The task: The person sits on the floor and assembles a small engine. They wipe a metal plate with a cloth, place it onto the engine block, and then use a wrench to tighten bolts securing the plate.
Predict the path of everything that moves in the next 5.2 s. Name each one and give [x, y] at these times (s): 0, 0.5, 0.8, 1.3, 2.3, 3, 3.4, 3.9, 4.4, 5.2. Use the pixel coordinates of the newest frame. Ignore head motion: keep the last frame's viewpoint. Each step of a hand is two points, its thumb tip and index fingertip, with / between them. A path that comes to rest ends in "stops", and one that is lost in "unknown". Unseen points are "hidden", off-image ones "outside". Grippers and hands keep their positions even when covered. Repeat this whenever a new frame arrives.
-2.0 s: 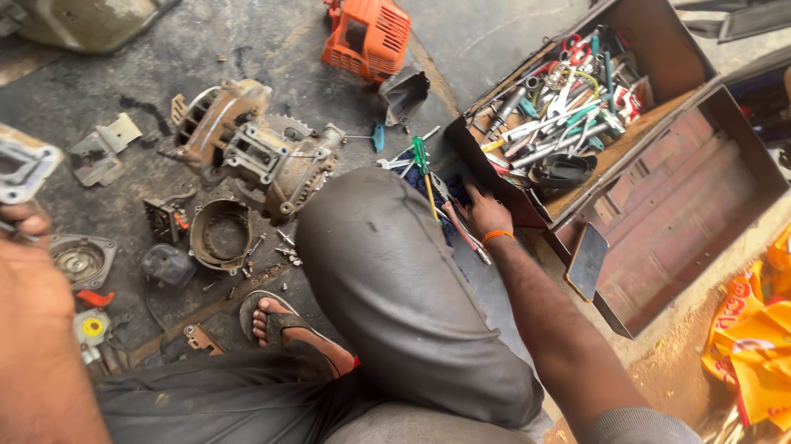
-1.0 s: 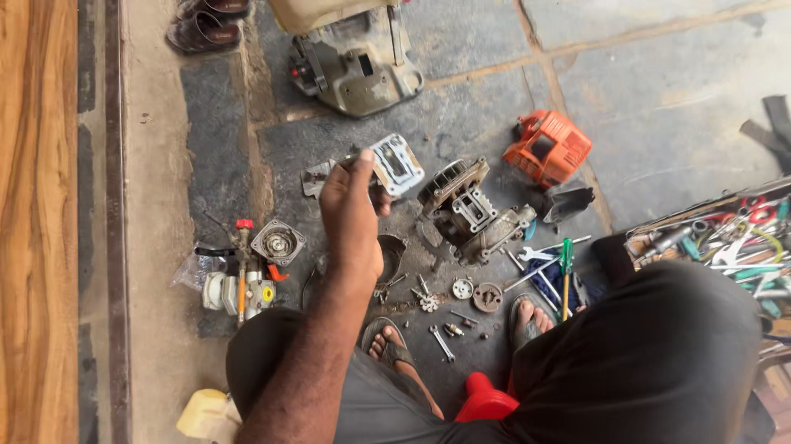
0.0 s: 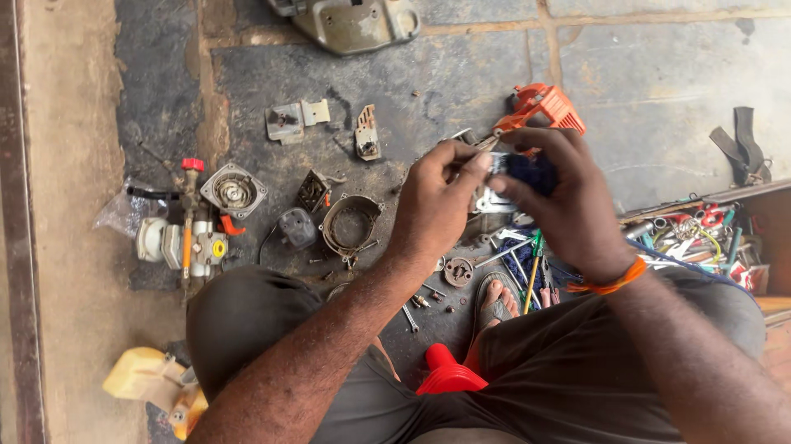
square metal cover plate: [492, 185] [488, 180] [484, 189] [499, 175] [498, 173] [517, 187] [485, 154] [507, 202] [483, 153] [473, 156]
dark blue cloth: [531, 173] [542, 165] [513, 172] [600, 125] [533, 154] [546, 152] [543, 168] [548, 173] [504, 191] [484, 186]
left hand: [484, 158]/[482, 167] [473, 153]/[470, 166] [481, 154]/[474, 165] [480, 152]/[471, 161] [478, 168]/[471, 170] [499, 180]/[488, 182] [461, 157]/[456, 164] [502, 181]/[498, 206] [465, 162]/[487, 188] [459, 162]/[483, 185]
right hand: [497, 184]/[516, 142] [536, 168]/[529, 139] [491, 194]/[503, 140] [575, 109]/[564, 114] [509, 159]/[519, 150] [528, 146]/[529, 148] [567, 128]/[523, 143] [536, 180]/[520, 174] [482, 199]/[490, 179] [481, 187]/[485, 173]

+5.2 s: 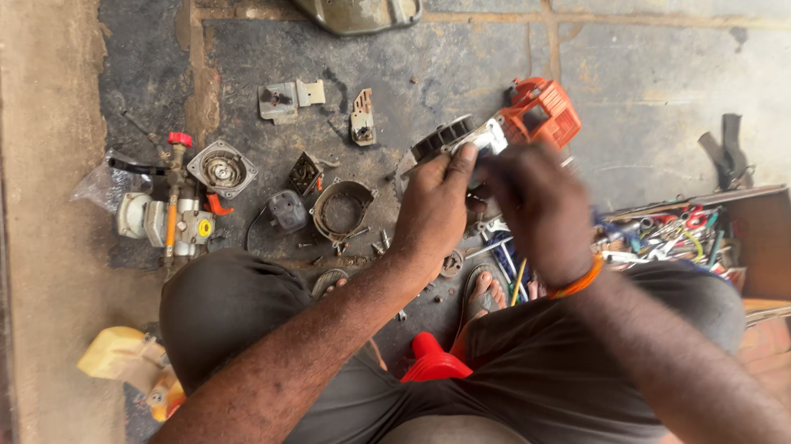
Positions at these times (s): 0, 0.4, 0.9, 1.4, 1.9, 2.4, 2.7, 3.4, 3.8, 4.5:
square metal cover plate: [484, 139] [491, 140] [487, 184] [507, 159] [484, 171] [400, 89] [430, 72] [467, 88] stops
dark blue cloth: [494, 170] [573, 126] [516, 161] [626, 128] [526, 152] [587, 148] [525, 154] [499, 176] [482, 184] [474, 181]
left hand: [470, 145]/[491, 170] [474, 133]/[490, 154] [475, 158]/[489, 180] [488, 152]/[487, 179] [516, 171]/[497, 176] [411, 90]/[404, 89] [434, 79]/[423, 83] [468, 92]/[452, 83] [466, 90]/[453, 93] [464, 91]/[452, 92]
right hand: [491, 171]/[496, 157] [563, 114]/[566, 115] [492, 183]/[500, 135] [621, 92]/[594, 99] [498, 167]/[506, 153] [597, 108]/[574, 120] [509, 162]/[523, 137] [491, 180]/[483, 168] [468, 185]/[468, 172] [459, 189]/[463, 166]

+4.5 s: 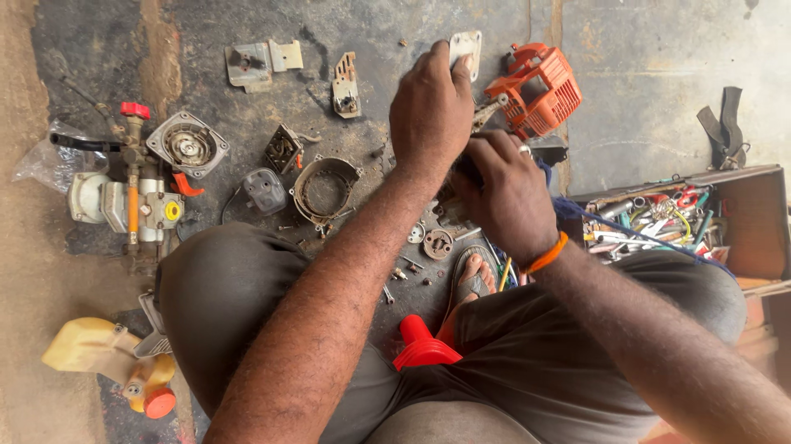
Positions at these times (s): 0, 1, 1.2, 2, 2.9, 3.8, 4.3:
dark blue cloth: [472, 166] [475, 157] [487, 142] [498, 165] [495, 136] [484, 154] [494, 151]
right hand: [456, 174]/[461, 149] [469, 190]/[457, 157] [495, 149]/[486, 138] [485, 172]/[490, 163] [475, 139]/[492, 131] [471, 165]/[475, 138] [475, 160]/[476, 141]

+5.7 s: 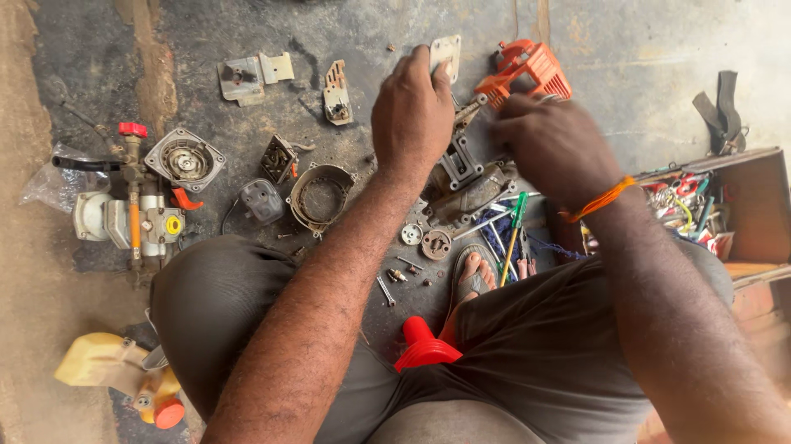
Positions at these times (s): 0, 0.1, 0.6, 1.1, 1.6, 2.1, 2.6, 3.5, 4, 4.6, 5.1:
dark blue cloth: [515, 137] [518, 136] [495, 128] [497, 145] [474, 176] [475, 181] [456, 185] [474, 169] [470, 151] [517, 146] [467, 157]
right hand: [493, 151]/[485, 147] [501, 141]/[496, 137] [489, 137]/[488, 120] [491, 153]/[492, 148] [471, 179]/[471, 169] [468, 192]/[462, 181] [476, 186]/[462, 174] [472, 175]/[474, 156] [469, 148]/[478, 136] [515, 129]/[523, 118] [459, 164]/[458, 140]

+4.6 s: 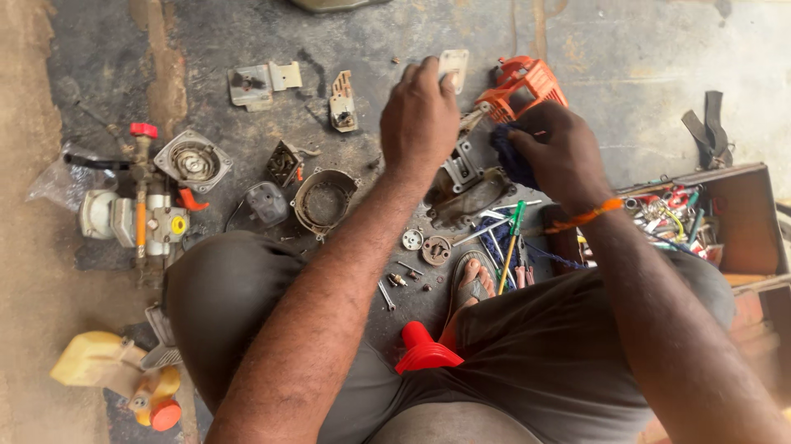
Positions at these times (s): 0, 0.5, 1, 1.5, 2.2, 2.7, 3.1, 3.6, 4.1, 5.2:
square metal cover plate: [452, 72] [456, 72] [455, 72] [454, 72] [455, 72] [456, 66] [433, 53] [492, 179] [501, 151] [467, 163]
dark blue cloth: [513, 150] [469, 159] [459, 183] [463, 182] [513, 154] [533, 163] [516, 227] stops
left hand: [449, 79]/[435, 66] [451, 80]/[438, 77] [450, 80]/[438, 71] [448, 79]/[436, 71] [450, 80]/[437, 70] [447, 77]/[435, 67] [428, 65]/[436, 68] [484, 168]/[504, 157] [476, 135]/[469, 146] [456, 111]/[432, 126]
right hand: [512, 137]/[519, 127] [458, 167]/[458, 145] [469, 185]/[457, 174] [467, 185]/[461, 173] [511, 151]/[494, 142] [541, 165]/[537, 159] [562, 166]/[567, 166] [524, 159]/[504, 148] [533, 159]/[522, 147] [483, 151]/[482, 154]

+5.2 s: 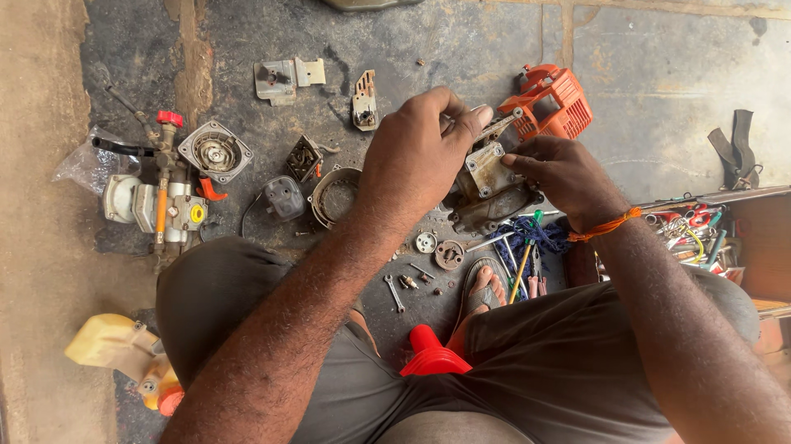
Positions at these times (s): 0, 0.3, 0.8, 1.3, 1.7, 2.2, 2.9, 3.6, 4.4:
left hand: [488, 116]/[461, 130] [466, 172]/[443, 180] [472, 183]/[461, 185] [474, 182]/[463, 188] [474, 181]/[459, 189] [473, 190]/[446, 200] [473, 184]/[456, 201] stops

